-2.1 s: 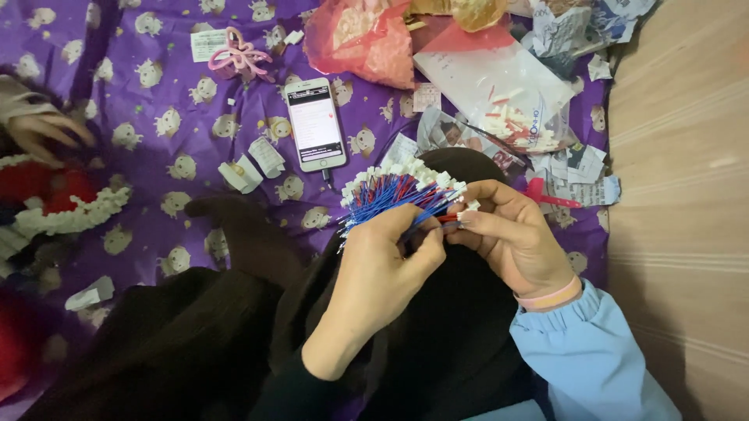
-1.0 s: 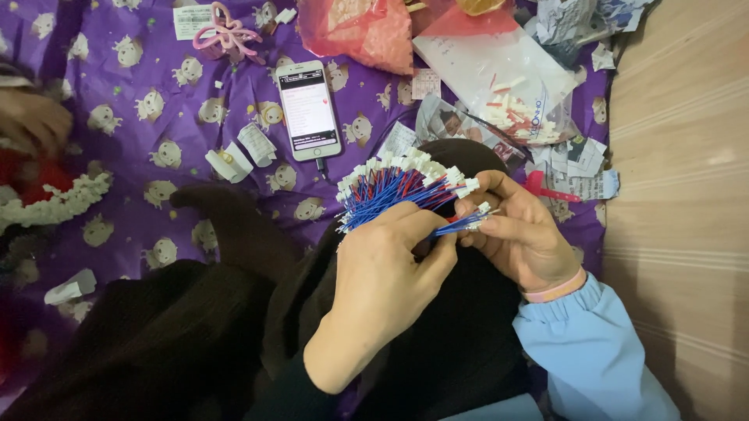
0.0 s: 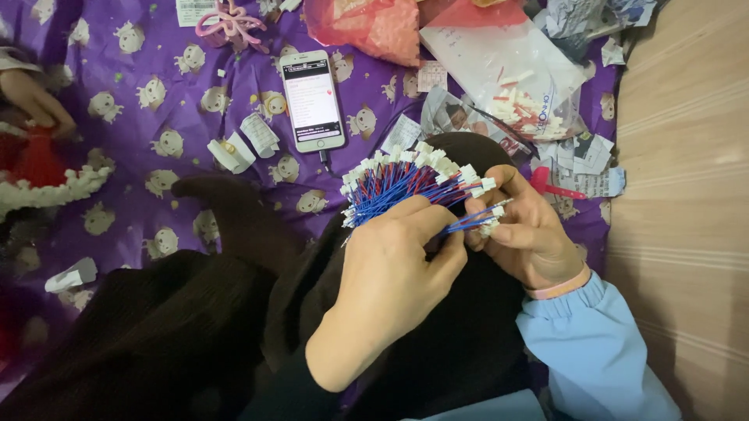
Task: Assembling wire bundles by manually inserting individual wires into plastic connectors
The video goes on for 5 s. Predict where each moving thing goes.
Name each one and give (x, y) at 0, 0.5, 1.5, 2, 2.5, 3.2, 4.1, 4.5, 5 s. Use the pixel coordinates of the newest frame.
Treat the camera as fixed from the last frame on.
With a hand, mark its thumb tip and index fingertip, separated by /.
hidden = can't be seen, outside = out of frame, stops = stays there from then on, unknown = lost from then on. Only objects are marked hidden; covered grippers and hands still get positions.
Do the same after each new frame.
red and blue wire bundle with white connectors: (407, 181) (408, 181) (409, 183) (409, 186) (408, 186) (425, 180) (411, 181) stops
small bunch of loose blue wires: (466, 222) (471, 225) (470, 226) (474, 228) (469, 228) (435, 176) (448, 210) stops
left hand: (452, 237)/(451, 242) (458, 241)/(453, 244) (453, 239)/(446, 245) (450, 243)/(448, 247) (452, 242)/(448, 249) (438, 193)/(437, 196) (453, 225)/(451, 217) (456, 231)/(450, 225) (459, 226)/(452, 226)
right hand: (496, 235)/(494, 178) (500, 240)/(492, 176) (496, 241)/(493, 180) (494, 245)/(491, 185) (490, 248)/(490, 185) (497, 229)/(493, 213) (492, 222)/(491, 206) stops

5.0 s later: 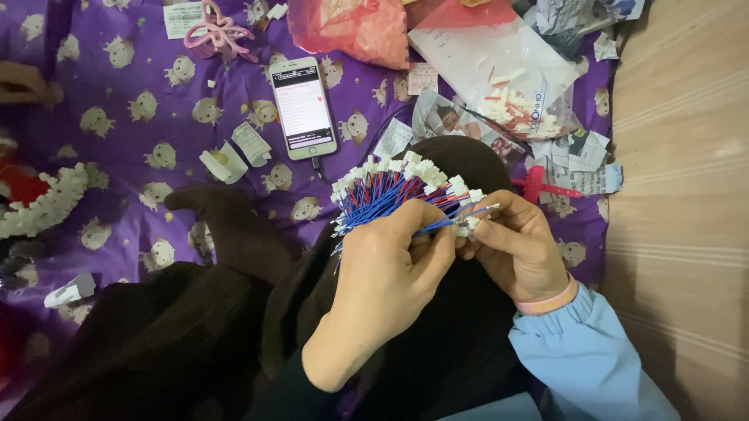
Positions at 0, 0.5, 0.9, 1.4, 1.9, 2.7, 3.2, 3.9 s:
red and blue wire bundle with white connectors: (398, 188) (414, 189) (401, 198) (401, 191) stops
small bunch of loose blue wires: (439, 225) (406, 170) (462, 240) (443, 235) (440, 230) (435, 226) (443, 231) (437, 226)
left hand: (448, 235)/(441, 235) (417, 193)/(416, 184) (440, 269)/(472, 231) (437, 248)/(438, 237) (439, 246)/(443, 231) (432, 245)/(433, 241) (439, 250)/(436, 249) (439, 243)/(443, 238)

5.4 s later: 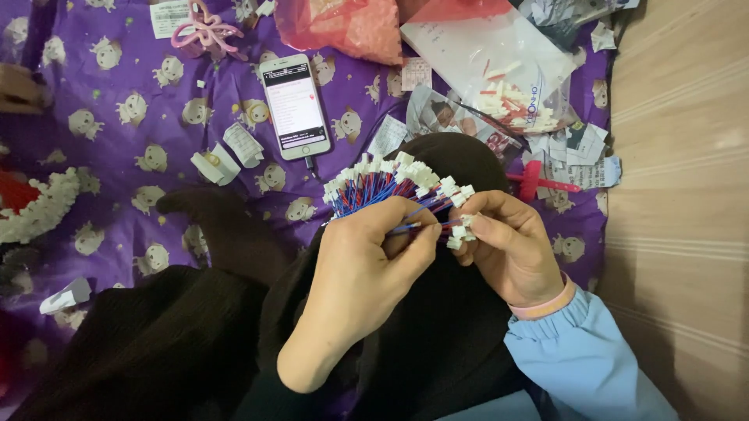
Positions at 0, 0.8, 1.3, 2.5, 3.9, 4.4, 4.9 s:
red and blue wire bundle with white connectors: (392, 186) (390, 187) (395, 180) (392, 181) (392, 184) (392, 206) (387, 210)
small bunch of loose blue wires: (410, 227) (420, 233) (399, 212) (428, 228) (426, 229) hidden hidden
left hand: (427, 238)/(432, 233) (429, 240)/(432, 233) (412, 210)/(425, 210) (442, 237)/(429, 234) (437, 233)/(427, 231) (334, 184)/(380, 187) (314, 191)/(336, 174)
right hand: (479, 222)/(470, 211) (476, 222)/(467, 209) (480, 238)/(476, 200) (477, 225)/(481, 214) (463, 235)/(467, 221) (480, 219)/(469, 201) (476, 220)/(467, 201)

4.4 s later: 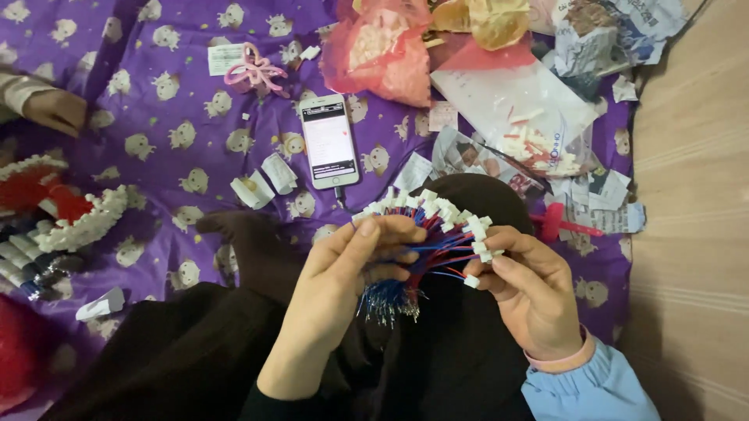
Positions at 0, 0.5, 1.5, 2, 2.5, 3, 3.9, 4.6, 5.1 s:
red and blue wire bundle with white connectors: (419, 243) (412, 246) (409, 233) (405, 232) (407, 233) (400, 232) (394, 221) (404, 238) (405, 229)
left hand: (369, 222)/(409, 226) (355, 229)/(373, 213) (461, 293)/(455, 286) (460, 287)/(454, 285) (463, 287)/(456, 287) (462, 288)/(456, 285) (422, 272)/(415, 255) (326, 254)/(337, 236) (447, 274)/(452, 264)
right hand: (501, 261)/(490, 242) (497, 262)/(489, 243) (505, 267)/(497, 251) (494, 270)/(488, 256) (497, 271)/(493, 256) (496, 270)/(491, 258) (491, 258)/(483, 247) (490, 267)/(484, 242) (478, 258)/(475, 242)

